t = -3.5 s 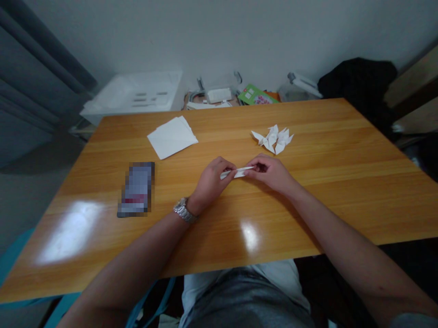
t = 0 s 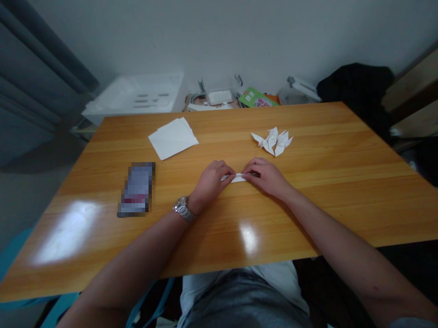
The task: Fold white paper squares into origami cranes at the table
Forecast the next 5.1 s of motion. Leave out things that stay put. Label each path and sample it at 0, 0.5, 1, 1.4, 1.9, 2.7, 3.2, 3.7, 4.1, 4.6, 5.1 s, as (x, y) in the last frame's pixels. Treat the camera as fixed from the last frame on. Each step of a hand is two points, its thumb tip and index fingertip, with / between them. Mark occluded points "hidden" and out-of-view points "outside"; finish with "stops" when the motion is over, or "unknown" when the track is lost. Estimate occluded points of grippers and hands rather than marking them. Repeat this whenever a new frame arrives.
left hand: (234, 175)/(234, 177) (233, 174)/(237, 174) (235, 177)/(236, 176) (235, 176)/(235, 176) (236, 178)/(234, 177) (236, 178)/(237, 177) (239, 183)/(239, 177) (241, 187)/(244, 177) (241, 188)/(245, 176) (235, 190)/(244, 181) (239, 188)/(245, 180)
right hand: (242, 175)/(243, 177) (245, 172)/(245, 174) (246, 170)/(243, 170) (242, 176)/(242, 174) (241, 175)/(242, 176) (243, 177)/(242, 181) (245, 180)/(239, 180) (249, 178)/(240, 172) stops

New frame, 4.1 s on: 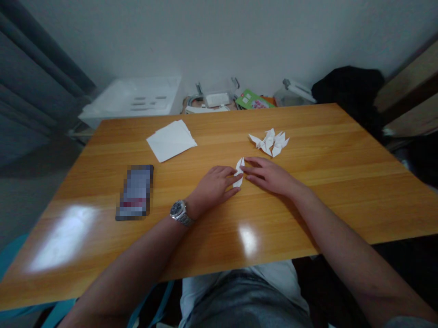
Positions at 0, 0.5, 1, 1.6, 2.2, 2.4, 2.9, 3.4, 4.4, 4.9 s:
left hand: (240, 189)/(244, 177) (234, 191)/(243, 182) (238, 189)/(243, 181) (239, 189)/(245, 179) (234, 182)/(240, 171) (236, 184)/(241, 172) (232, 174)/(233, 163) (230, 177)/(228, 174) (234, 172)/(232, 172) (234, 169)/(233, 173)
right hand: (249, 177)/(241, 169) (249, 177)/(239, 169) (247, 177)/(239, 170) (245, 175)/(242, 170) (243, 186)/(240, 170) (242, 178)/(239, 167) (242, 177)/(235, 172) (241, 179)/(236, 177) (240, 173)/(242, 175) (238, 176)/(239, 180)

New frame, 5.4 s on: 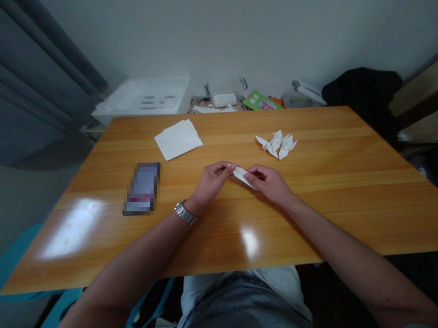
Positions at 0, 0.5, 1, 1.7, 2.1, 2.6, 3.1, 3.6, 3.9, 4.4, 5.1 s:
white folded origami paper: (242, 176) (242, 176) (238, 172) (235, 170) (237, 174) (241, 175) (244, 176) (243, 179) (243, 179) (240, 179) (238, 180)
left hand: (236, 166)/(238, 170) (240, 168)/(241, 172) (229, 159)/(230, 171) (233, 163)/(231, 170) (237, 167)/(234, 173) (240, 167)/(238, 176) (245, 172)/(240, 176) (244, 171)/(240, 180) (244, 172)/(241, 177) (242, 173)/(239, 176) (242, 169)/(236, 175)
right hand: (243, 176)/(245, 179) (244, 176)/(245, 178) (245, 174)/(243, 182) (243, 178)/(242, 185) (242, 180)/(241, 187) (243, 177)/(243, 187) (244, 174)/(246, 181) (244, 175)/(246, 179) (243, 176)/(244, 180) (239, 180)/(241, 184) (237, 187)/(239, 187)

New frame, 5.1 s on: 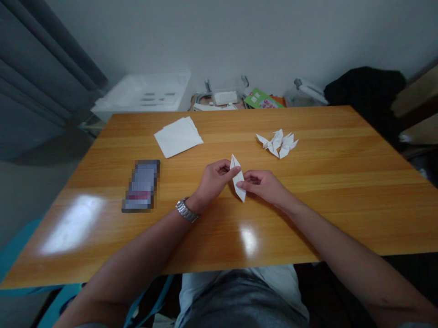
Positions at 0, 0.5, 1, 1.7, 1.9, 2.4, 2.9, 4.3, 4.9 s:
white folded origami paper: (238, 179) (236, 179) (239, 179) (239, 180) (239, 180) (244, 176) (248, 177) (247, 177) (243, 180)
left hand: (242, 168)/(236, 174) (239, 164)/(236, 170) (238, 162)/(239, 169) (229, 159)/(238, 163) (230, 159)/(234, 162) (221, 154)/(224, 153) (242, 182)/(248, 170) (240, 196)/(250, 181) (236, 193)/(245, 179)
right hand: (237, 185)/(239, 186) (235, 192)/(240, 194) (233, 190)/(235, 194) (234, 192)/(235, 194) (235, 192)/(237, 195) (238, 184)/(239, 183) (243, 179)/(245, 181) (250, 173)/(243, 165) (249, 175)/(241, 167)

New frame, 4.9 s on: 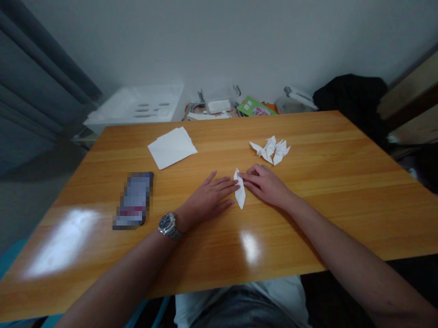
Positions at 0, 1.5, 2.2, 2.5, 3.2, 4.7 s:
white folded origami paper: (240, 189) (235, 191) (236, 190) (235, 190) (234, 189) (228, 183)
left hand: (233, 203)/(241, 188) (232, 193)/(234, 190) (233, 189)/(233, 186) (232, 188)/(233, 186) (231, 186)/(229, 182) (228, 186)/(229, 181)
right hand: (245, 183)/(236, 176) (241, 190)/(236, 191) (238, 189)/(236, 189) (238, 188)/(237, 190) (237, 186)/(240, 183) (238, 186)/(232, 181)

